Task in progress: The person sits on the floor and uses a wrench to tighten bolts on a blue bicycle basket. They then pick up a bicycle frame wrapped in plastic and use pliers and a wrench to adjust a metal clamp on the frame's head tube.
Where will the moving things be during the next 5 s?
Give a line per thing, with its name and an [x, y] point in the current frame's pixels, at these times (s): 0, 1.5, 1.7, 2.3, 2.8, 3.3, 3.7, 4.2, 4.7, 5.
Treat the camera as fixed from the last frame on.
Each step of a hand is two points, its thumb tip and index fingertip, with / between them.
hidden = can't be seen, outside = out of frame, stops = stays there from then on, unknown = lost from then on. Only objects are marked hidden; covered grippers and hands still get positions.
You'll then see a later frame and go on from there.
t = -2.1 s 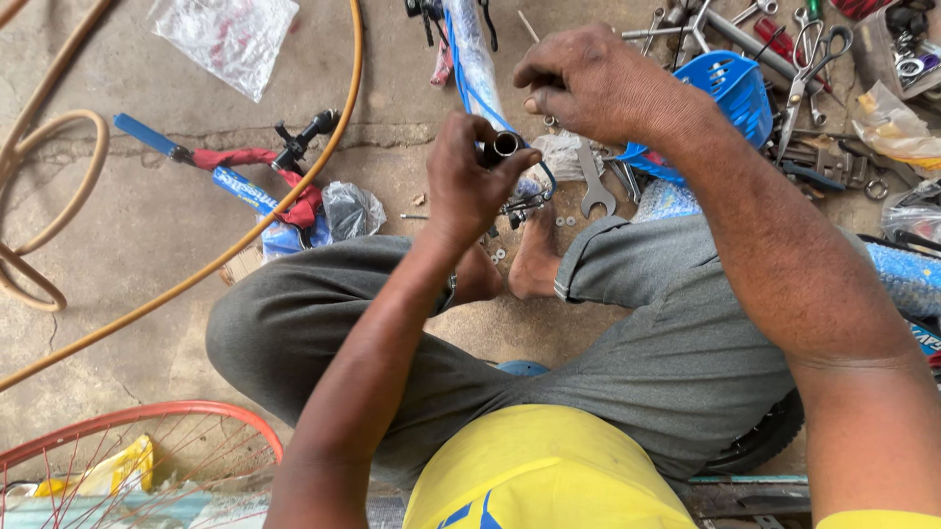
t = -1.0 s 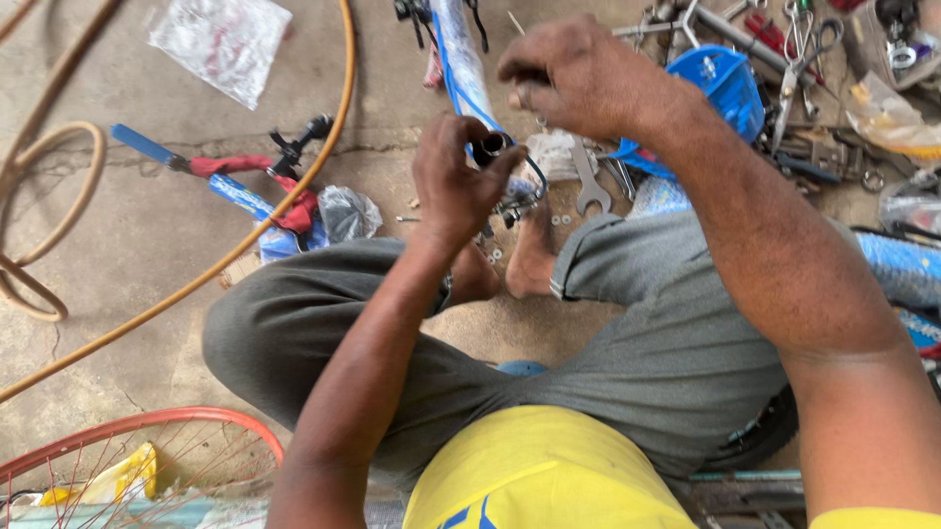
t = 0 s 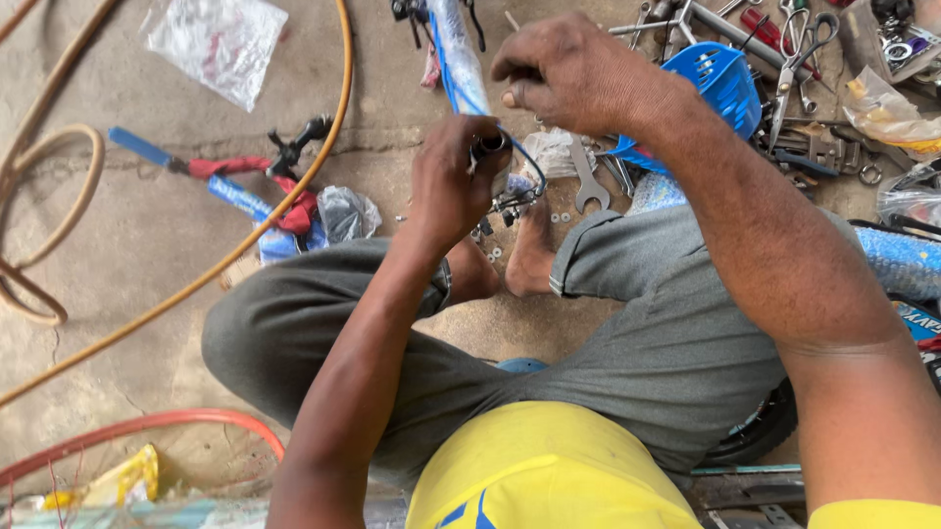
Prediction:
left hand: [512, 148]/[497, 128] [515, 149]/[479, 121] [508, 155]/[493, 116] [517, 155]/[476, 118] [507, 178]/[465, 106] [517, 181]/[487, 123] [511, 171]/[487, 124] [509, 171]/[484, 126] [509, 176]/[484, 129] [515, 178]/[488, 130]
right hand: [512, 95]/[502, 73] [510, 102]/[500, 77] [511, 105]/[499, 81] [504, 102]/[497, 82] [479, 148]/[498, 111] [482, 153]/[476, 123] [502, 150]/[493, 128] [490, 153]/[490, 126] [488, 161]/[483, 124] [490, 155]/[508, 124]

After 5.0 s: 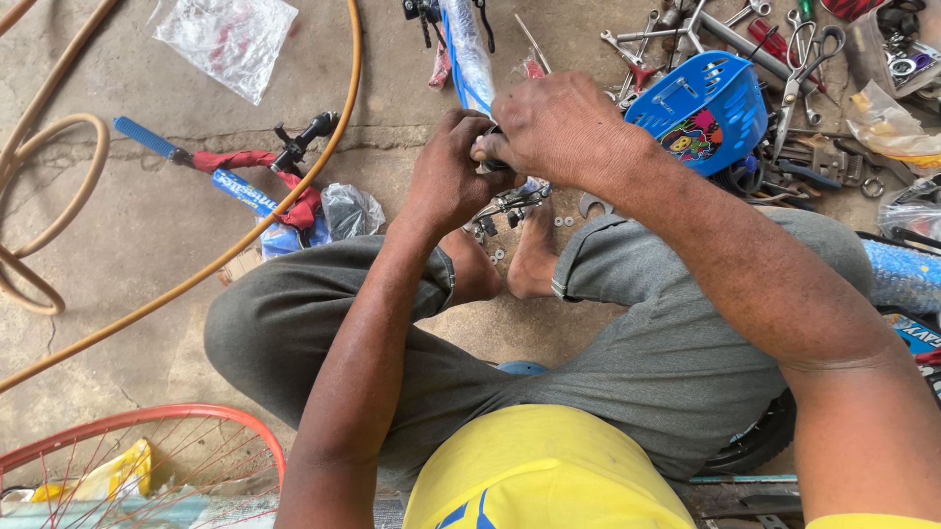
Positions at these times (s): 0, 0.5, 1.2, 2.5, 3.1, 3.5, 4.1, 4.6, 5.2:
right hand: [497, 158]/[515, 127] [502, 157]/[503, 124] [488, 178]/[488, 135] [491, 161]/[507, 127] [500, 158]/[505, 126] [500, 155]/[511, 120] [482, 159]/[501, 125] [497, 156]/[512, 125] [495, 158]/[498, 122]

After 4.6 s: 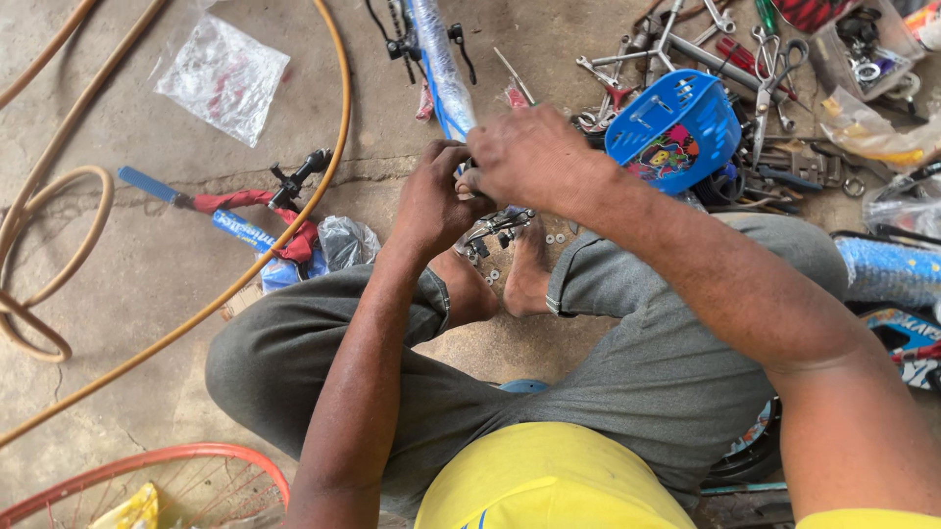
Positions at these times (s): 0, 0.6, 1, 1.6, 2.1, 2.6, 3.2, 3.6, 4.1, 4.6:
right hand: [481, 183]/[493, 154] [479, 185]/[479, 152] [472, 195]/[475, 160] [485, 203]/[461, 183] [476, 199]/[452, 176] [482, 191]/[456, 169] [473, 195]/[464, 156] [483, 199]/[466, 175] [482, 201]/[462, 174] [500, 136]/[476, 117]

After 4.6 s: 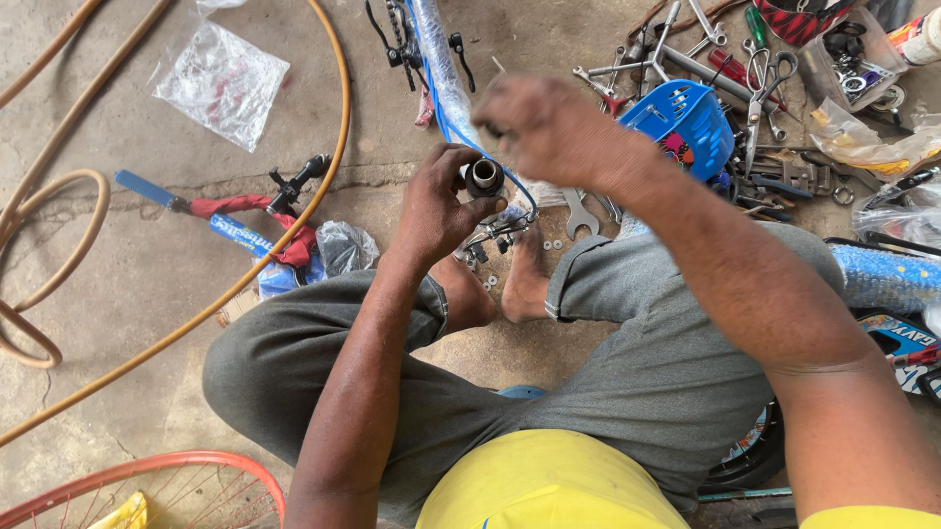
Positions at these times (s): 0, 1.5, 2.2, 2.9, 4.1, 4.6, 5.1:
large flat double-ended wrench: [573, 198] [562, 185] [569, 103] [569, 132] [554, 174] stops
plastic-wrapped blue bicycle frame: [448, 93] [453, 98] [443, 105] [449, 113] stops
left hand: [507, 208]/[485, 158] [515, 219]/[488, 181] [519, 203]/[489, 165] [457, 208]/[436, 177] [442, 163]/[434, 160] [440, 155]/[431, 154] [463, 154]/[449, 148]
right hand: [501, 144]/[478, 125] [565, 183]/[571, 169] [557, 87]/[552, 97] [570, 136]/[573, 126] [548, 199]/[547, 192] [647, 94]/[693, 59] [754, 84]/[765, 81]

